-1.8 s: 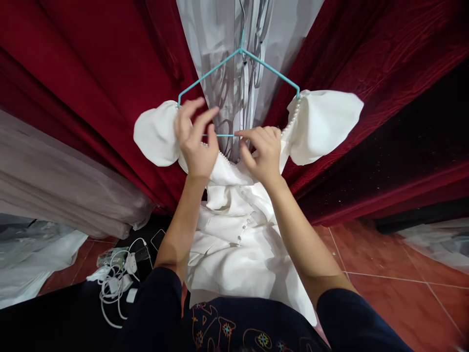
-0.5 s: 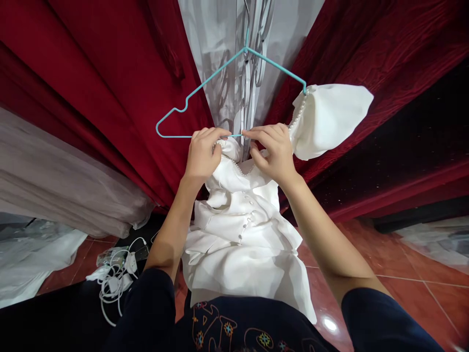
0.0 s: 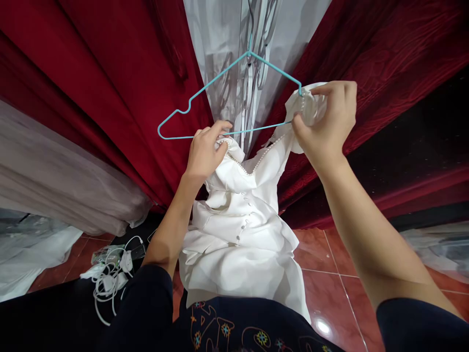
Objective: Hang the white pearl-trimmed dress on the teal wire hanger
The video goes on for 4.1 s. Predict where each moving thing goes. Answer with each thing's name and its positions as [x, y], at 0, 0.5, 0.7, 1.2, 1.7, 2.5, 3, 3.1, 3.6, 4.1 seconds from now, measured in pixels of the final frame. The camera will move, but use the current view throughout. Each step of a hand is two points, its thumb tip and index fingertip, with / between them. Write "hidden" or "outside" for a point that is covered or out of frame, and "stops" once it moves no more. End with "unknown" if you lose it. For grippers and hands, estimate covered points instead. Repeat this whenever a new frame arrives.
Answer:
teal wire hanger: [246, 98] [246, 96] [246, 95] [250, 96] [254, 96] [255, 97] [257, 96] [251, 98] stops
left hand: [220, 145]/[231, 135] [215, 141]/[225, 137] [213, 141]/[223, 139] [221, 144]/[230, 142] [190, 156]/[183, 154] [208, 86]/[201, 97] [233, 135]/[246, 139] [230, 134]/[243, 139] stops

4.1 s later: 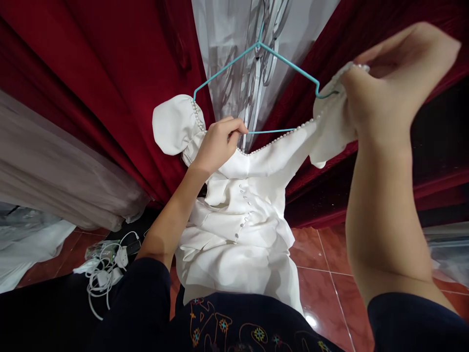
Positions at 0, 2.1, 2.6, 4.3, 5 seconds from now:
left hand: [233, 134]/[246, 139] [174, 148]/[177, 151] [219, 137]/[243, 126] [212, 138]/[235, 128] [217, 139]/[240, 128]
right hand: [347, 81]/[347, 72] [253, 134]/[246, 134] [246, 140]/[240, 135] unknown

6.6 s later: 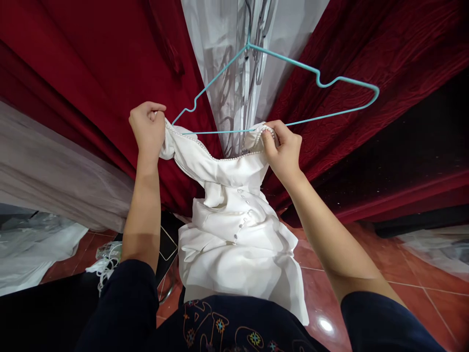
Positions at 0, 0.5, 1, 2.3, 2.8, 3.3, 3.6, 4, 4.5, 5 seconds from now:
teal wire hanger: [254, 92] [252, 92] [250, 91] [247, 85] [244, 86] [245, 89] [244, 88] [246, 91] [247, 92] [243, 92]
left hand: [158, 115]/[166, 108] [161, 107]/[171, 93] [175, 104]/[170, 107] [196, 97]/[200, 105] [196, 98]/[193, 99] [194, 95]/[195, 102] [188, 101]/[199, 105] [197, 96]/[202, 99] [177, 104]/[181, 100] unknown

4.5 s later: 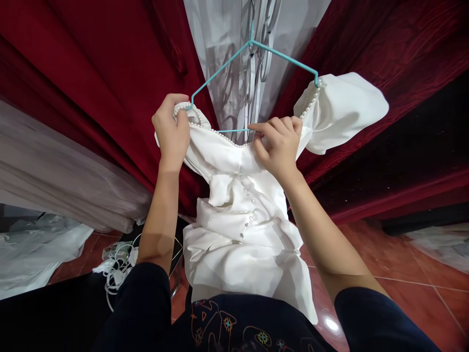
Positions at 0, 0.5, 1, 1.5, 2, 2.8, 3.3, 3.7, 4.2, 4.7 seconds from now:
teal wire hanger: [252, 90] [248, 90] [250, 91] [244, 90] [249, 89] [264, 89] [261, 90] [261, 90] [259, 90] [253, 87]
right hand: [257, 136]/[248, 130] [256, 140]/[246, 129] [250, 148]/[244, 130] [299, 105]/[301, 84] [315, 128]/[318, 125] [274, 131]/[264, 132] [271, 130]/[264, 132] [272, 131]/[265, 134] [266, 129]/[260, 132] [361, 106]/[382, 95]

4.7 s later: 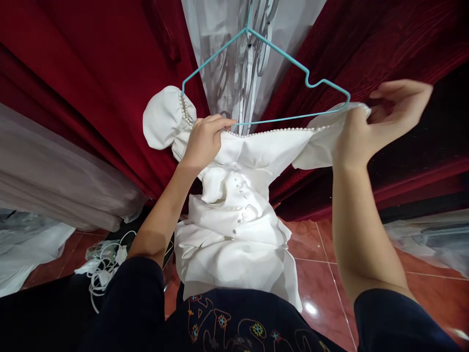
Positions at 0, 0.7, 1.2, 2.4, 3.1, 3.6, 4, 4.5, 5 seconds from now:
left hand: [215, 132]/[237, 128] [211, 134]/[233, 130] [212, 133]/[233, 131] [163, 94]/[162, 95] [224, 138]/[238, 135] [223, 126]/[225, 128] [212, 128]/[218, 130] [220, 126]/[225, 129] [202, 142]/[212, 139]
right hand: [350, 108]/[370, 98] [340, 93]/[341, 82] [297, 84]/[298, 73] [253, 135]/[242, 128] [251, 135]/[239, 131] [284, 108]/[290, 88] [332, 57]/[324, 72] [281, 134]/[274, 129] [260, 128]/[254, 130]

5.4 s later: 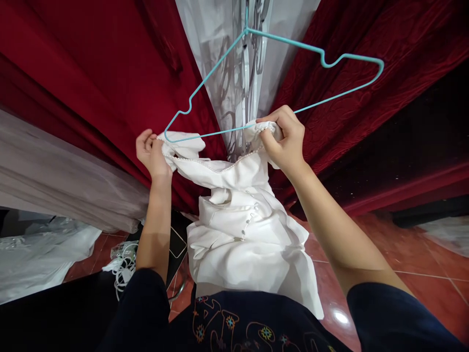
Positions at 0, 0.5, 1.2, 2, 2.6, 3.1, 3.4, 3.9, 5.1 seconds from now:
teal wire hanger: [252, 82] [252, 81] [254, 80] [255, 77] [248, 77] [245, 77] [243, 78] [251, 75] [250, 80]
left hand: [157, 135]/[152, 130] [169, 106]/[165, 102] [216, 92]/[213, 84] [207, 85]/[221, 72] [205, 80]/[212, 67] [206, 86]/[211, 68] [203, 85]/[209, 66] [218, 91]/[219, 65] [182, 144]/[187, 140]
right hand: [263, 127]/[257, 129] [263, 127]/[256, 128] [263, 126]/[256, 128] [384, 71]/[388, 67] [361, 60]/[349, 55] [347, 55]/[329, 48] [299, 77]/[297, 53] [252, 122]/[251, 120] [241, 129]/[247, 126]

